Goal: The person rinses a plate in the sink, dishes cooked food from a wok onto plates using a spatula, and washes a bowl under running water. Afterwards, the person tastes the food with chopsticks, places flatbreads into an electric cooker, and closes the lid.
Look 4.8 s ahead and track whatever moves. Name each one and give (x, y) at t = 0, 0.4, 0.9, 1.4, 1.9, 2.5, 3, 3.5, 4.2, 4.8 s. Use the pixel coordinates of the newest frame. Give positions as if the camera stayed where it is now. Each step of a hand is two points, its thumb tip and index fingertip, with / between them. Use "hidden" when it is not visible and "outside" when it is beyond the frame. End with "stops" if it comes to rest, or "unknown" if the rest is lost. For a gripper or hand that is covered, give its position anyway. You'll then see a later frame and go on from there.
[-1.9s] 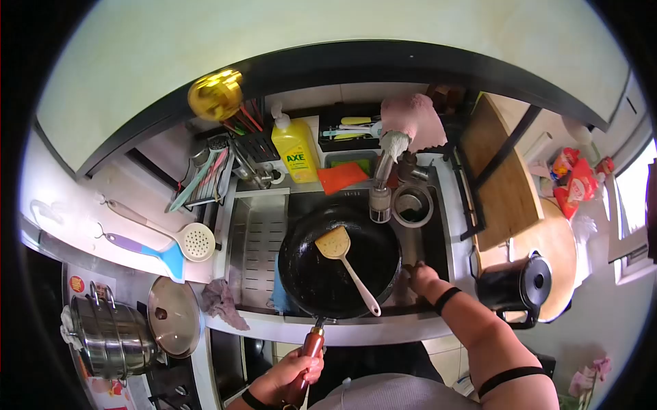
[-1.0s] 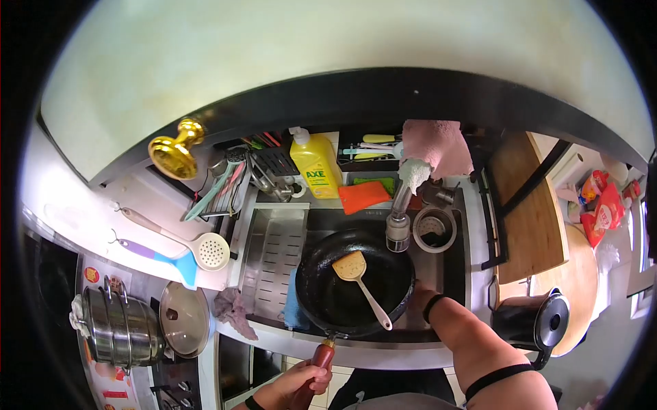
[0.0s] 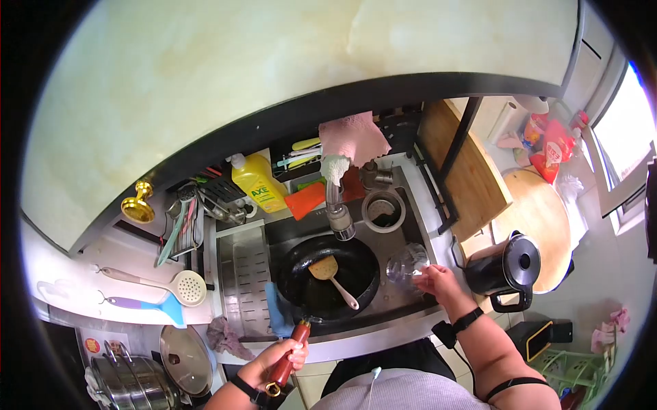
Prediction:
black wok with wooden handle: (328, 278) (351, 272) (346, 274) (345, 269) stops
beige spatula: (333, 279) (352, 280) (354, 277) (353, 291) stops
clear glass bowl: (408, 265) (427, 273) (378, 281) (264, 312) (299, 301) (345, 260) (345, 258) (343, 260) (352, 245) (354, 249)
orange scouring cloth: (306, 200) (306, 200) (306, 200) (306, 200) (306, 200) (306, 200) (305, 199) (302, 192) (341, 247) (344, 268)
left hand: (300, 346)/(306, 345) (330, 328)/(331, 331) (313, 342)/(307, 334) (236, 325)/(251, 319) (290, 306)/(297, 302) (324, 268)/(334, 268) (324, 268)/(340, 267) (319, 268)/(338, 263) (332, 250)/(353, 250) (338, 252)/(339, 251)
right hand: (424, 268)/(421, 272) (442, 283)/(439, 288) (394, 297)/(398, 295) (291, 334)/(289, 330) (324, 319)/(316, 316) (387, 172)/(393, 173) (331, 205)/(314, 184) (312, 202)/(298, 178) (342, 258)/(350, 253) (347, 281)/(347, 272)

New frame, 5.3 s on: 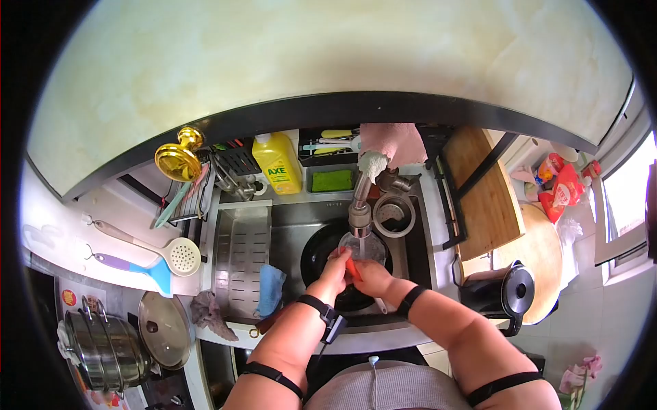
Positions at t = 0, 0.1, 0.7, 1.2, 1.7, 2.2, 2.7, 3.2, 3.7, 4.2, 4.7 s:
clear glass bowl: (362, 251) (364, 258) (359, 256) (358, 250) (357, 261) (361, 259) (360, 259) (363, 258) (365, 273) (354, 262) (352, 262)
orange scouring cloth: (351, 266) (355, 273) (354, 269) (350, 265) (361, 269) (356, 254) (361, 277) (358, 266) (370, 256) (347, 252) (340, 247)
right hand: (359, 281)/(353, 269) (368, 282)/(359, 269) (372, 278)/(362, 266) (365, 273)/(359, 264) (374, 274)/(364, 266) (368, 263)/(366, 253) (375, 283)/(372, 272) (364, 277)/(363, 268) (373, 257)/(365, 256) (348, 270)/(349, 254) (346, 266)/(335, 253)

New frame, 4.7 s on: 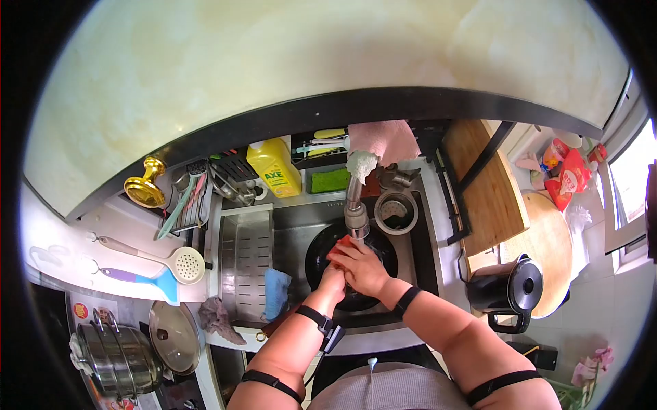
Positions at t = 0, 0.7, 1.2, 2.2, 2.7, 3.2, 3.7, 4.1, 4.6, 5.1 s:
clear glass bowl: (355, 262) (353, 262) (355, 270) (362, 246) (357, 253) (361, 258) (359, 258) (359, 259) (358, 249) (345, 252)
orange scouring cloth: (340, 248) (354, 245) (338, 258) (384, 266) (383, 251) (388, 256) (386, 259) (386, 261) (371, 280) (358, 280)
left hand: (347, 254)/(351, 254) (336, 256)/(341, 259) (343, 258)/(345, 258) (367, 278)/(367, 268) (343, 261)/(340, 251) (344, 255)/(346, 254) (344, 253)/(346, 257) (339, 253)/(335, 258) (352, 268)/(346, 252) (344, 271)/(324, 252)
right hand: (347, 268)/(334, 255) (356, 246)/(353, 229) (347, 266)/(332, 252) (375, 256)/(373, 254) (373, 259)/(386, 238) (376, 265)/(387, 247) (373, 267)/(384, 249) (374, 268)/(385, 250) (363, 265)/(363, 261) (353, 272)/(357, 272)

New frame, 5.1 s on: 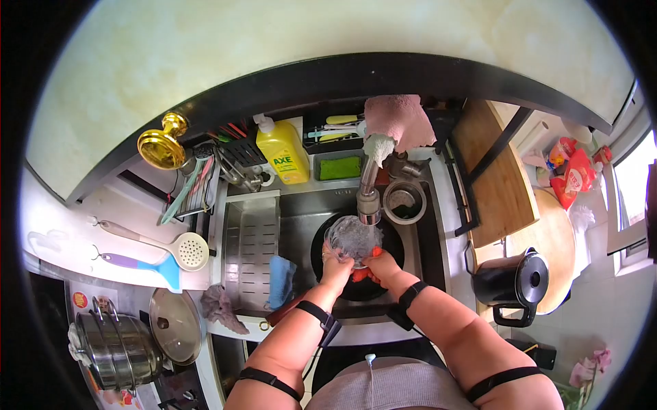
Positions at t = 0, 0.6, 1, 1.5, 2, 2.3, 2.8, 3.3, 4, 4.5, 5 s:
clear glass bowl: (353, 240) (349, 243) (354, 243) (359, 253) (359, 235) (356, 245) (348, 239) (321, 245) (298, 258) (343, 246) (368, 236)
orange scouring cloth: (365, 269) (369, 254) (368, 271) (386, 243) (394, 240) (385, 246) (366, 269) (374, 258) (367, 251) (405, 255) (422, 262)
left hand: (352, 259)/(332, 240) (349, 263)/(331, 244) (352, 262)/(334, 244) (347, 260)/(349, 254) (365, 257)/(363, 248) (353, 264)/(349, 251) (352, 260)/(326, 244) (314, 260)/(316, 233) (283, 275)/(281, 258) (325, 252)/(325, 242) (359, 250)/(361, 241)
right hand: (361, 260)/(365, 260) (363, 258)/(373, 249) (362, 262)/(364, 263) (382, 252)/(386, 237) (379, 243)/(388, 230) (374, 250)/(377, 245) (357, 260)/(357, 261) (385, 232)/(369, 246) (362, 239)/(361, 234) (401, 235)/(400, 244) (420, 243)/(419, 248)

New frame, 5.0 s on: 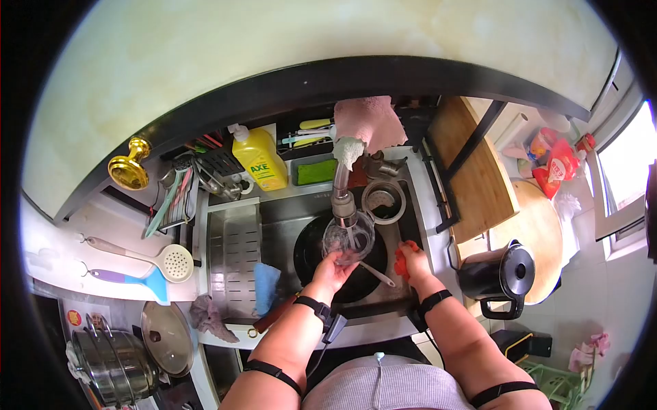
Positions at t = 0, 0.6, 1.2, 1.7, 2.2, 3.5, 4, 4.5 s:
clear glass bowl: (348, 238) (344, 253) (353, 258) (359, 244) (313, 263) (281, 279) (288, 279) (304, 289)
orange scouring cloth: (403, 260) (401, 265) (405, 270) (400, 270) (404, 227) (368, 228) (316, 170) (316, 170)
left hand: (340, 253)/(342, 243) (334, 272)/(329, 261) (339, 265)/(338, 242) (349, 245)/(348, 228) (310, 260)/(301, 242) (272, 293)/(266, 270) (280, 294)/(272, 274) (301, 300)/(292, 283)
right hand: (401, 242)/(400, 247) (399, 248)/(398, 251) (405, 255)/(403, 257) (397, 254)/(396, 255) (397, 226)/(401, 217) (361, 227)/(364, 217) (344, 189)/(339, 168) (360, 256)/(354, 241)

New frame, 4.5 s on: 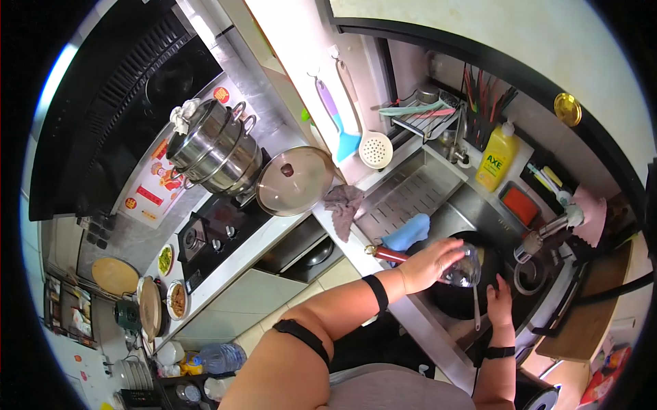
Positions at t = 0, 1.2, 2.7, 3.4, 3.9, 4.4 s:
clear glass bowl: (460, 264) (200, 314) (173, 269) stops
left hand: (449, 269)/(463, 252) (189, 324)/(200, 319) outside (218, 395)/(220, 397) (209, 361)/(215, 357) (253, 339)/(252, 334)
right hand: (492, 288)/(499, 274) (208, 306)/(209, 305) (176, 262)/(178, 262) (197, 261)/(200, 264) (322, 315)/(332, 305) (453, 356)/(458, 356)

